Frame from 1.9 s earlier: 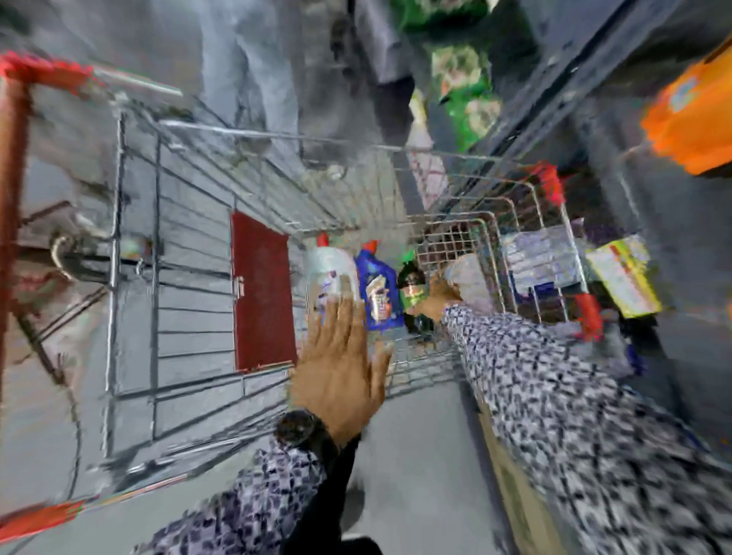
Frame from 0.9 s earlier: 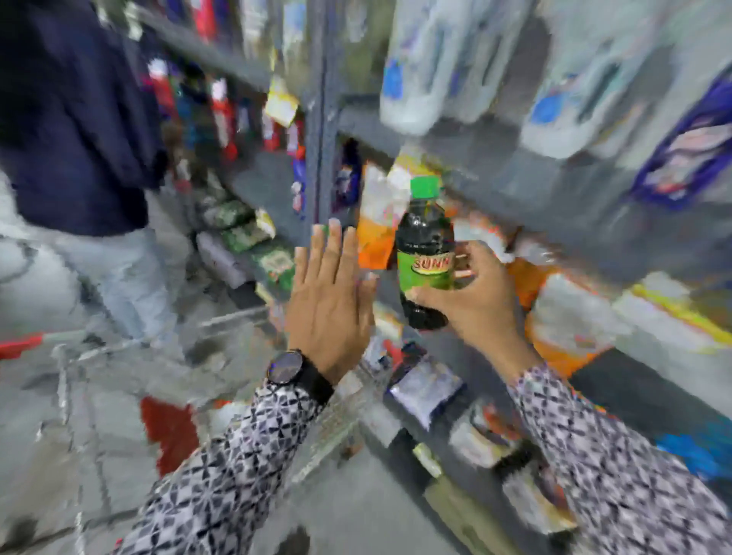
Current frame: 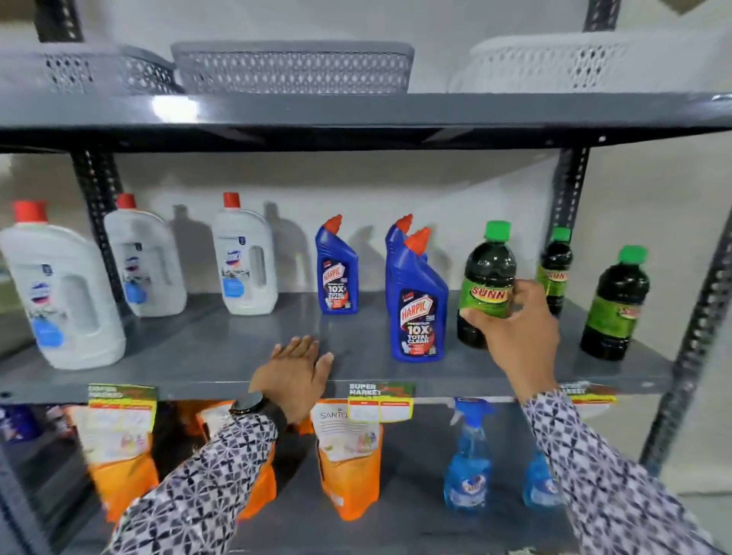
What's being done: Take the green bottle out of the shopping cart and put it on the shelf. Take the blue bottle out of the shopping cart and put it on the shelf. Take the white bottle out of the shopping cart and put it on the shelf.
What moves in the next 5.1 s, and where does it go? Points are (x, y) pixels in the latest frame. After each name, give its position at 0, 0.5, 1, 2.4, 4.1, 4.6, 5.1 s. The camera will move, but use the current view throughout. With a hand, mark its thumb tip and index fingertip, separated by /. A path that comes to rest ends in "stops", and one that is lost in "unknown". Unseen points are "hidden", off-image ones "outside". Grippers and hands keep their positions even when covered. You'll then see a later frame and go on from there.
blue Harpic bottle with red cap: outside outside outside outside (379, 303) stops
left hand: (327, 356)/(314, 339) (325, 352)/(313, 331) outside outside (262, 372)/(253, 346) outside outside
right hand: (462, 311)/(502, 291) (476, 329)/(516, 300) outside/(204, 552) outside (313, 375)/(320, 344) outside outside

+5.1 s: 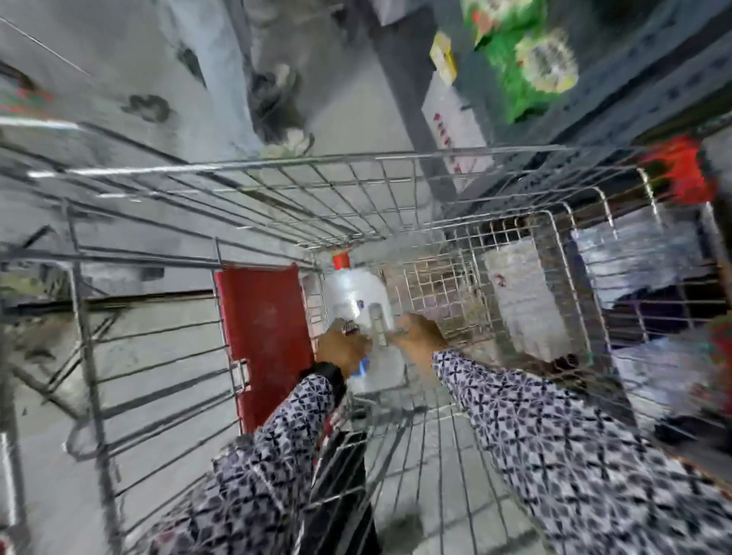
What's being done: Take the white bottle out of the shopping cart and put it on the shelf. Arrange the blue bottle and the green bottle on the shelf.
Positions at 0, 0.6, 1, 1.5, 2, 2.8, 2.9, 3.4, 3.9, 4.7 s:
white Domex bottle with red cap: (363, 326) (473, 390) hidden hidden hidden hidden hidden hidden hidden hidden
left hand: (356, 329)/(358, 343) (421, 330)/(466, 369) unknown
right hand: (387, 339)/(400, 332) (488, 383)/(507, 390) unknown

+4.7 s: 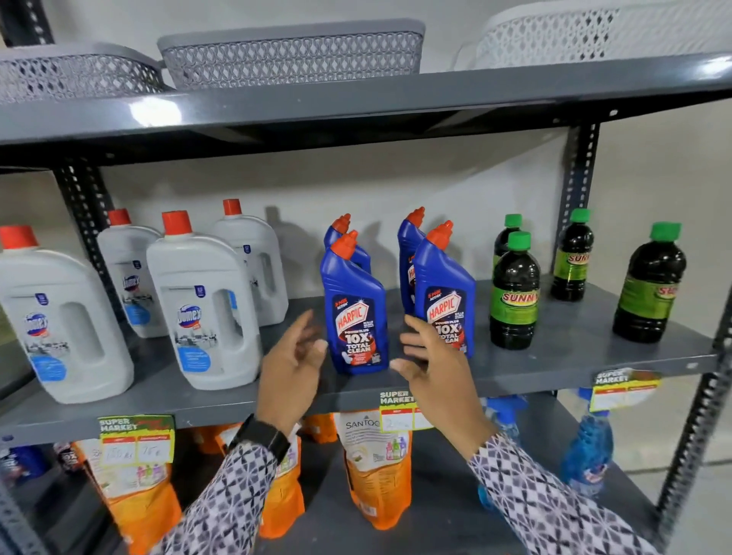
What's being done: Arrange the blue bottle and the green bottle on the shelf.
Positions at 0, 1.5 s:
dark Sunny bottle with green cap and label: (515, 294) (567, 296)
left hand: (323, 344)/(313, 310) (565, 332)/(540, 298)
right hand: (394, 361)/(406, 315) (576, 340)/(569, 295)

